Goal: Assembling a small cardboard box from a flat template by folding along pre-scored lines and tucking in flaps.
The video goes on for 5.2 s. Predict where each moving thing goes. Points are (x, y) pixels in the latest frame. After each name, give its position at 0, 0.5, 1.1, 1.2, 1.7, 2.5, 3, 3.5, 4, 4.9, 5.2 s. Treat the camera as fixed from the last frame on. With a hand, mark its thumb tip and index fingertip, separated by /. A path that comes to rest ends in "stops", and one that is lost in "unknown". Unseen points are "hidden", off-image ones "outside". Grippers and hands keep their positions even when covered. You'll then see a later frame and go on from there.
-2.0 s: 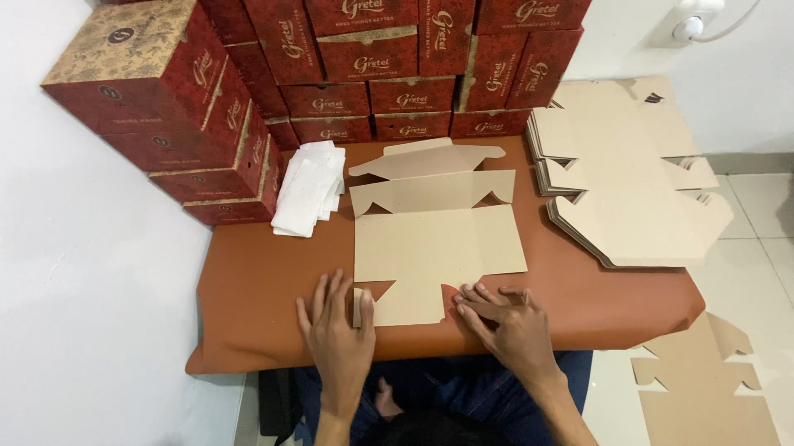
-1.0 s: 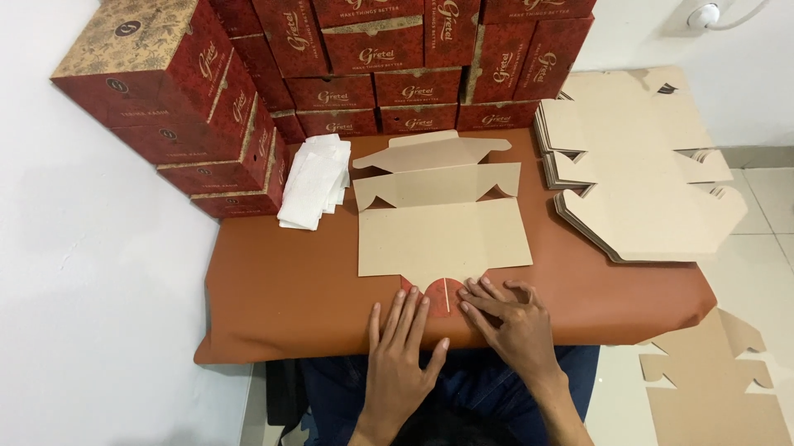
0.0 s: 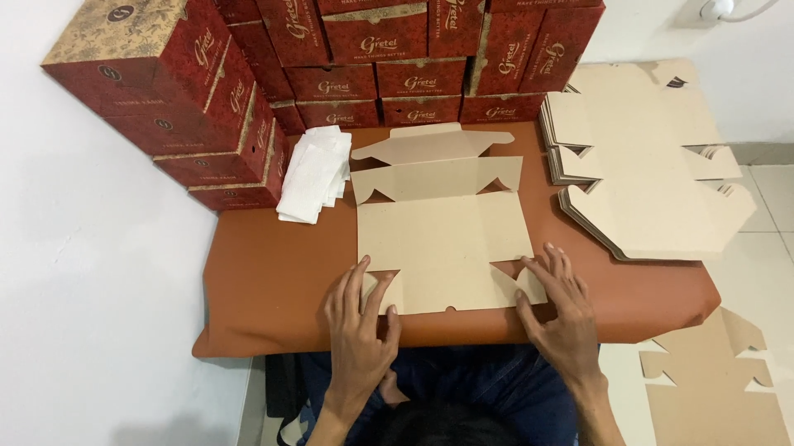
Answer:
left hand: (390, 306)/(393, 273) (445, 345)/(429, 271) (428, 317)/(428, 289) (428, 304)/(427, 287) (424, 246)/(416, 229) (461, 280)/(443, 233) (459, 270)/(450, 246) (436, 301)/(439, 279) stops
right hand: (521, 295)/(526, 261) (465, 338)/(464, 255) (474, 320)/(465, 279) (464, 303)/(469, 283) (465, 243)/(466, 214) (440, 266)/(441, 230) (456, 268)/(453, 247) (461, 320)/(464, 298) (474, 260)/(509, 215) (469, 245)/(505, 178) (438, 285)/(471, 203)

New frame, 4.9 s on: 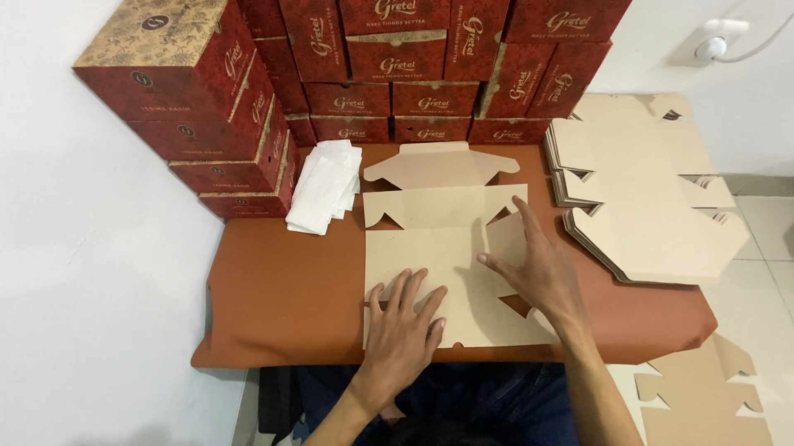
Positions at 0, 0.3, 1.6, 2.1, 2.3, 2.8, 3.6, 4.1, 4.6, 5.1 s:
red and tan folding cardboard box: (447, 254) (446, 254) (447, 253) (446, 254) (446, 253) (447, 254) (438, 266) (472, 227) (494, 209) (488, 211)
left hand: (441, 319)/(443, 292) (441, 319)/(445, 291) (390, 256)/(403, 229) (436, 287)/(434, 257) (434, 287)/(436, 259) (447, 309)/(429, 250) (385, 296)/(378, 292) (404, 206)/(404, 183) (438, 178)/(437, 148) (356, 263)/(397, 248)
right hand: (478, 263)/(514, 199) (447, 302)/(481, 222) (438, 293)/(453, 251) (459, 285)/(452, 252) (458, 286)/(452, 253) (465, 279)/(459, 237) (513, 178)/(497, 182) (616, 232)/(593, 234) (604, 258)/(590, 244) (494, 250)/(488, 217)

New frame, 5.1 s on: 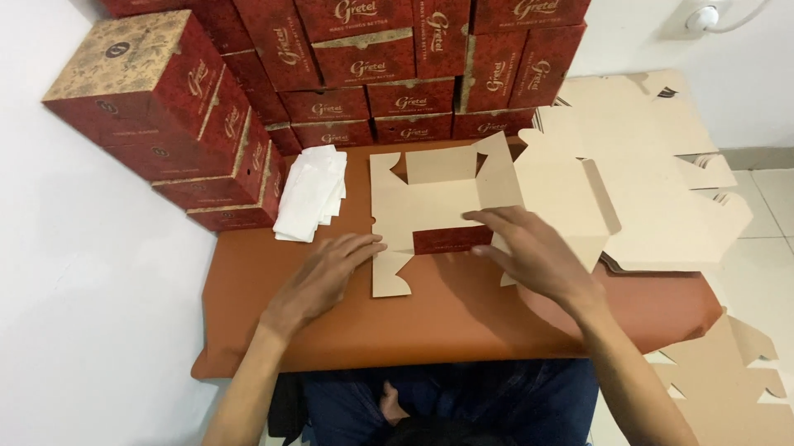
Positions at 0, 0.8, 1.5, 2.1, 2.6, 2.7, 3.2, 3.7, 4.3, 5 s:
red and tan folding cardboard box: (469, 208) (460, 204) (466, 202) (465, 198) (461, 202) (461, 202) (461, 200) (457, 198) (454, 199) (450, 198)
left hand: (340, 269)/(381, 252) (408, 244)/(416, 232) (422, 236)/(427, 225) (428, 241)/(429, 219) (430, 239)/(434, 231) (430, 241)/(432, 232) (430, 244)/(436, 223) (432, 244)/(436, 220) (432, 243)/(436, 219) (431, 245)/(430, 234)
right hand: (476, 248)/(470, 215) (442, 234)/(433, 234) (441, 238)/(432, 229) (446, 248)/(432, 218) (537, 264)/(498, 226) (560, 280)/(513, 251) (489, 233)/(492, 224) (467, 236)/(466, 230) (461, 244)/(465, 234) (446, 240)/(449, 233)

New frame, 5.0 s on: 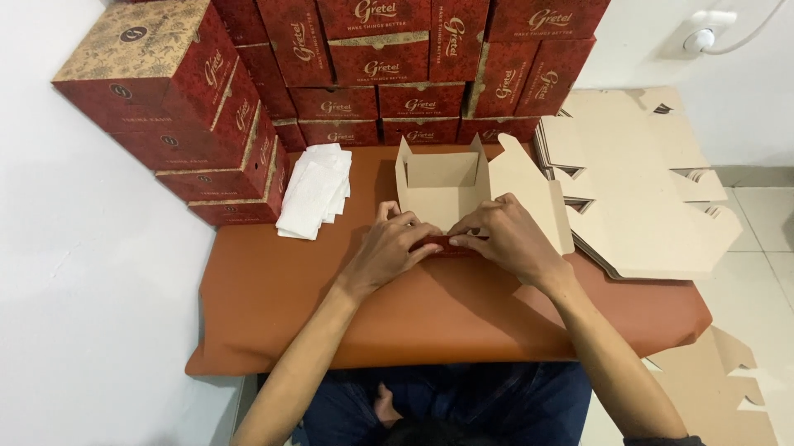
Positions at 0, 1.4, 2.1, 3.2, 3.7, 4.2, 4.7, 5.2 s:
red and tan folding cardboard box: (459, 202) (453, 221) (448, 230) (433, 215) (436, 207) (439, 199) stops
left hand: (437, 248)/(437, 236) (450, 307)/(456, 278) (428, 200)/(441, 183) (408, 242)/(413, 234) (439, 262)/(445, 233) (439, 236)/(436, 231) (436, 243)/(431, 239) (438, 243)/(434, 237)
right hand: (455, 243)/(457, 237) (482, 267)/(483, 260) (452, 297)/(456, 291) (492, 184)/(480, 170) (516, 208)/(484, 191) (486, 251)/(496, 242) (490, 224)/(499, 227) (467, 233)/(473, 219)

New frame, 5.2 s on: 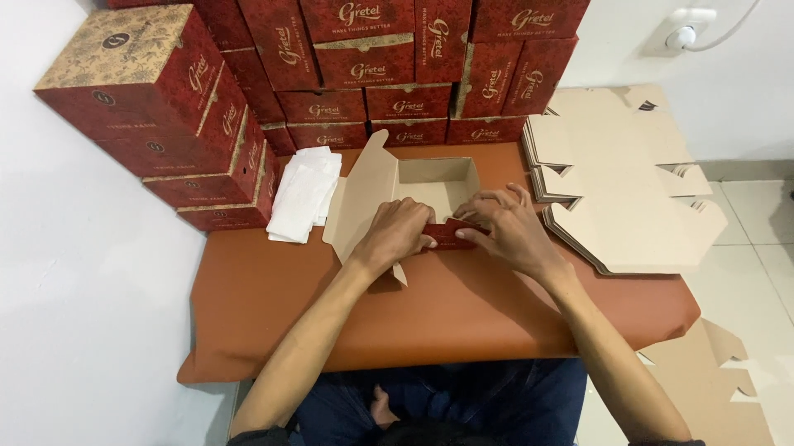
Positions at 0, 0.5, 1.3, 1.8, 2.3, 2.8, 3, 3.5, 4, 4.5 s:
red and tan folding cardboard box: (424, 199) (417, 198) (419, 199) (423, 199) (422, 200) (416, 208) (416, 208) (419, 209) (431, 222) (428, 233)
left hand: (428, 243)/(424, 238) (428, 227)/(442, 218) (415, 235)/(420, 219) (420, 239)/(424, 236) (424, 242)/(424, 237) (338, 205)/(335, 188) (339, 223)/(341, 203) (409, 248)/(423, 238) (375, 221)/(388, 212) (322, 220)/(306, 200)
right hand: (456, 233)/(462, 219) (454, 240)/(457, 228) (450, 242)/(455, 229) (450, 240)/(456, 228) (450, 241)/(454, 227) (445, 213)/(446, 203) (449, 183)/(442, 162) (459, 168)/(460, 163) (483, 236)/(481, 222) (464, 207)/(472, 200)

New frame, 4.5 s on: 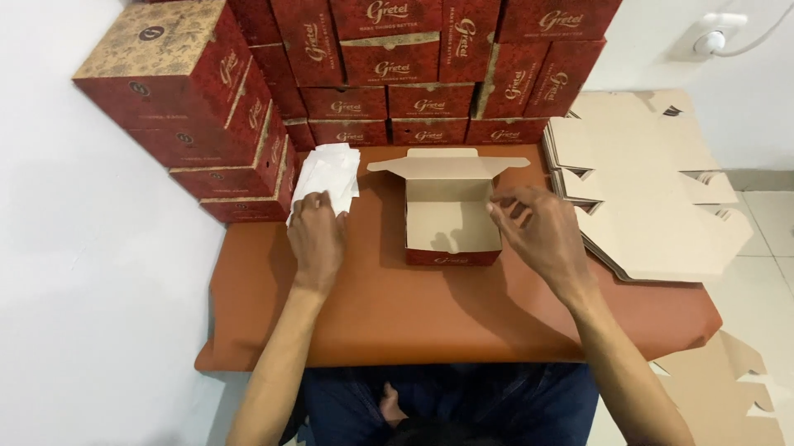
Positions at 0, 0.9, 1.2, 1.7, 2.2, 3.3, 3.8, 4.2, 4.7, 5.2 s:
red and tan folding cardboard box: (452, 218) (452, 218) (452, 218) (452, 218) (457, 212) (463, 223) (464, 233) stops
white folded paper napkin: (320, 185) (388, 210) (455, 206) (456, 205) (457, 231) (457, 231) (457, 231) (457, 231) hidden hidden
left hand: (342, 216)/(326, 195) (365, 199)/(390, 186) (427, 188)/(436, 167) (424, 197)/(428, 185) (381, 168)/(379, 147) (405, 214)/(400, 197) (415, 230)/(410, 201) (430, 236)/(410, 205) (406, 262)/(417, 203) (442, 288)/(431, 205)
right hand: (487, 207)/(495, 200) (434, 196)/(434, 144) (485, 176)/(485, 163) (481, 189)/(480, 183) (514, 170)/(525, 153) (517, 213)/(531, 175) (504, 225)/(515, 201) (494, 233)/(506, 210) (504, 248)/(488, 192) (497, 265)/(491, 198)

